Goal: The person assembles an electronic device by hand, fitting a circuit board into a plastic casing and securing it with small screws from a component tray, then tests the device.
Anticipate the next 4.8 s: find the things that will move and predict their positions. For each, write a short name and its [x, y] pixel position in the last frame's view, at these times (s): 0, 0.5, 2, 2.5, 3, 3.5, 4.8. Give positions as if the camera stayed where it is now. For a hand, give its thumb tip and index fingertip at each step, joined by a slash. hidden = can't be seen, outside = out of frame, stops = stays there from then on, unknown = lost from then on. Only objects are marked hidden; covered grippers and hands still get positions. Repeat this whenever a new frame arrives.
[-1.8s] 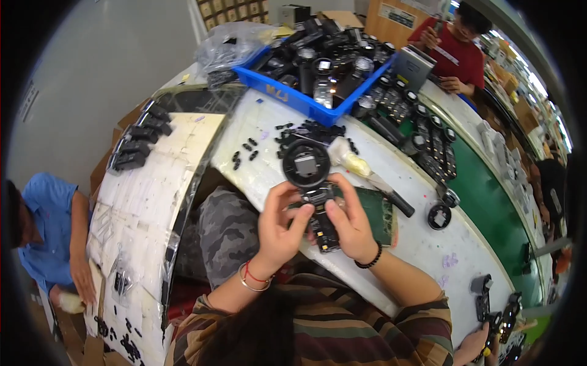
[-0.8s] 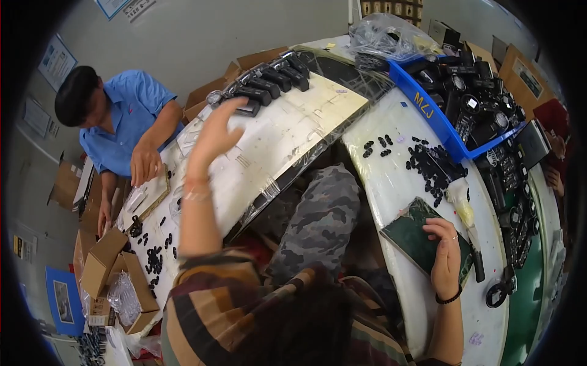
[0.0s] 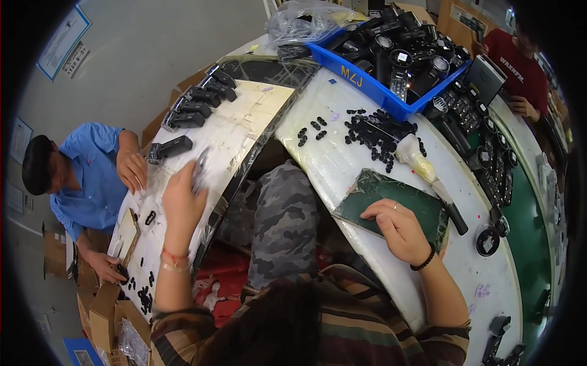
black handheld fan: [400, 73] [400, 73] [400, 73] [400, 73] [400, 73] [400, 73] [382, 198]
clear plastic cover: [198, 172] [319, 106] [374, 211] [366, 212] [372, 215] [377, 211] hidden
clear plastic cover: [199, 168] [324, 96] [341, 90] stops
clear plastic cover: [198, 174] [315, 105] [316, 100] stops
left hand: [204, 186]/[195, 162] [303, 93]/[302, 92] [346, 142]/[328, 117] [356, 223]/[368, 193] [359, 223]/[367, 211] [327, 97]/[322, 81] [363, 157]/[379, 162]
right hand: [376, 215]/[368, 216] [373, 215]/[364, 218] [428, 193]/[437, 191] [377, 213]/[382, 208] [386, 231]/[385, 216] [388, 229]/[390, 214] [382, 224]/[397, 182]

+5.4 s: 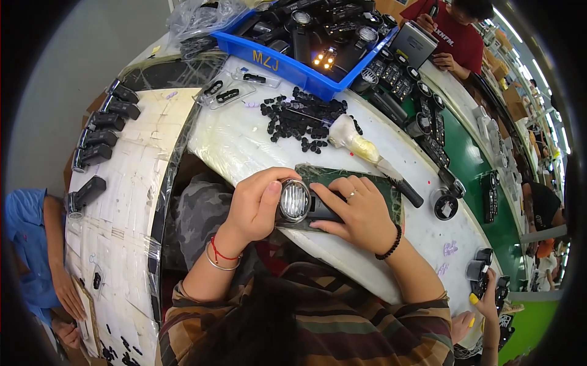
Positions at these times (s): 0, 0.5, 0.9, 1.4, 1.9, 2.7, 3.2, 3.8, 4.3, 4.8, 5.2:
black handheld fan: [310, 203] [324, 206] [322, 204] [318, 203] [313, 204] [325, 204] [315, 218] [323, 180] [331, 190] [321, 181] [121, 189]
hammer with padded head: [374, 156] [377, 154] [393, 249] [392, 227] [375, 241] [392, 222] [390, 171] stops
left hand: [276, 181]/[293, 176] [279, 184]/[295, 179] [284, 185]/[296, 178] [286, 186]/[294, 178] [286, 187]/[294, 179] [285, 187]/[295, 178] [247, 188]/[291, 172] [322, 212]/[301, 165] [327, 218]/[308, 169] [327, 216]/[303, 170] [133, 190]/[146, 184]
right hand: [316, 227]/[315, 185] [377, 167]/[383, 149] [405, 257]/[397, 241] [404, 238]/[396, 240] [382, 248]/[376, 258] [399, 229]/[396, 238] [321, 221]/[327, 179] [331, 191]/[334, 153] [337, 196]/[341, 158] [339, 184]/[330, 161] [338, 197]/[328, 181]

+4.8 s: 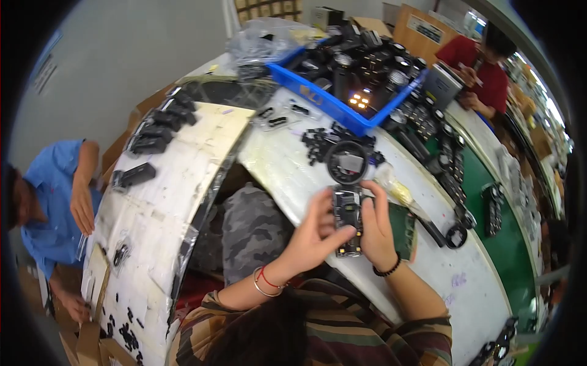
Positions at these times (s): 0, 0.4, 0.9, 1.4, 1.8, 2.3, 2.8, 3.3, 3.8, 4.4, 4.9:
black handheld fan: [135, 176] [135, 176] [123, 175] [145, 142] [166, 124] [173, 119] stops
black handheld fan: [348, 197] [180, 173] [143, 162] [156, 134] [172, 115] [181, 108] stops
clear plastic cover: [121, 253] [121, 253] [121, 253] [121, 253] [121, 253] [125, 245] [204, 138] [287, 137] [291, 169] [301, 175] [301, 175]
clear plastic cover: hidden hidden hidden hidden hidden hidden [201, 140] [268, 137] [271, 150] [285, 145] [316, 183]
row of black handheld fans: [163, 121] [163, 121] [163, 121] [178, 103] [188, 92] [205, 81] stops
left hand: [349, 228]/[335, 189] [188, 179]/[199, 178] [136, 168]/[122, 186] [156, 136]/[134, 156] [183, 113]/[159, 128] [127, 252]/[118, 225] [206, 156]/[206, 118] [283, 138]/[264, 123] [268, 170]/[258, 155] [284, 161]/[279, 142] [314, 192]/[333, 184]
right hand: [362, 203]/[357, 184] [360, 213]/[354, 200] [347, 221]/[342, 213] [341, 222]/[336, 220] [343, 221]/[337, 220] [342, 227]/[337, 224] [348, 220]/[347, 218] [359, 189]/[361, 185] [343, 179]/[347, 178] [379, 212]/[379, 209] [401, 221]/[403, 214]

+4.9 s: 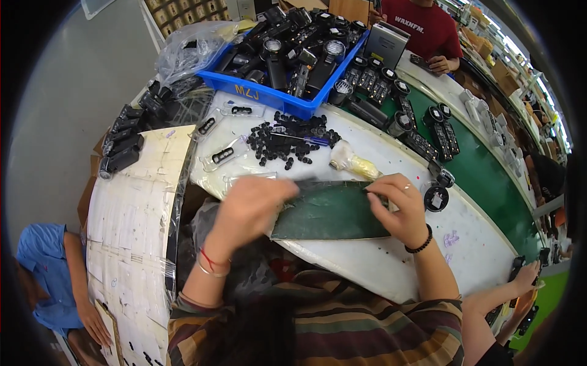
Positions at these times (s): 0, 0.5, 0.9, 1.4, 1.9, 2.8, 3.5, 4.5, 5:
black handheld fan: [302, 71] [302, 71] [302, 71] [302, 71] [302, 71] [333, 193] [313, 217] [323, 213] [321, 215]
hammer with padded head: [372, 172] [372, 172] [372, 172] [372, 172] [372, 172] [372, 172] [372, 172] [396, 259] [387, 235]
clear plastic cover: [268, 183] [316, 220] [316, 220] [320, 222] [324, 216] hidden hidden hidden hidden
left hand: [267, 195]/[282, 182] [312, 238]/[320, 228] [312, 238]/[320, 229] [290, 230]/[297, 218] [258, 110]/[259, 101] [341, 214]/[310, 157] [293, 196]/[302, 200] [301, 202]/[305, 199] [300, 204]/[304, 200]
right hand: [368, 198]/[368, 191] [342, 223]/[341, 217] [346, 227]/[338, 216] [342, 227]/[337, 216] [340, 228]/[339, 214] [341, 227]/[350, 171] [325, 236]/[313, 200] [405, 264]/[394, 266] [397, 246]/[385, 252]

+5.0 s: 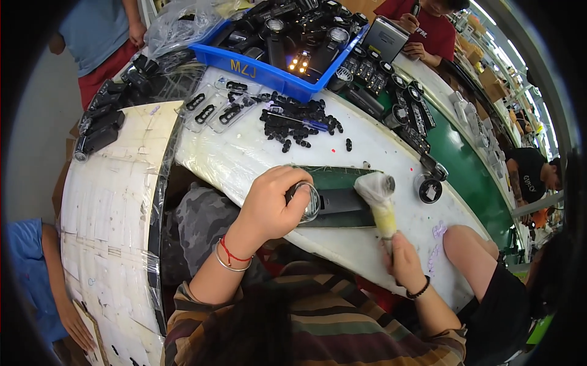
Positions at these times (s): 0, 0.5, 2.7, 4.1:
black handheld fan: [326, 201] [320, 204] [346, 159] [96, 145]
hammer with padded head: [386, 224] [367, 237] [380, 166] [380, 166]
clear plastic cover: hidden hidden [96, 258] [85, 250]
left hand: [304, 189]/[307, 185] [305, 186]/[307, 183] [339, 191]/[324, 140] [92, 249]/[76, 230]
right hand: [396, 236]/[381, 242] [377, 246]/[371, 251] [351, 159]/[338, 144] [327, 153]/[324, 149]

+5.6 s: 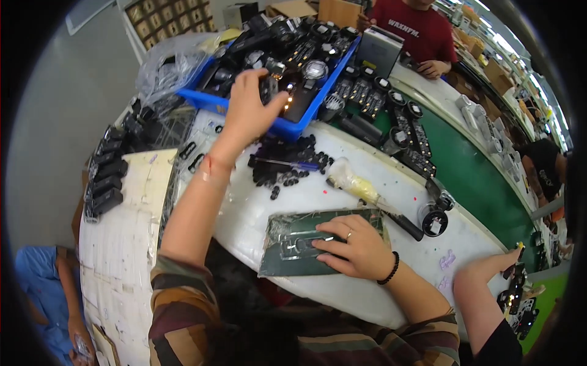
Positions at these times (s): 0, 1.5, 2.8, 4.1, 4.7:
black handheld fan: [270, 89] [295, 247] [303, 246] stops
hammer with padded head: [371, 195] [371, 195] [398, 277] [368, 265] [377, 208]
left hand: [282, 98]/[264, 74] [265, 234]/[275, 225] [265, 232]/[273, 225] [269, 236]/[275, 228] [280, 244]/[277, 224]
right hand: [324, 258]/[318, 245] [309, 261]/[294, 229] [396, 277]/[382, 280] [377, 267]/[375, 278] [376, 224]/[387, 211]

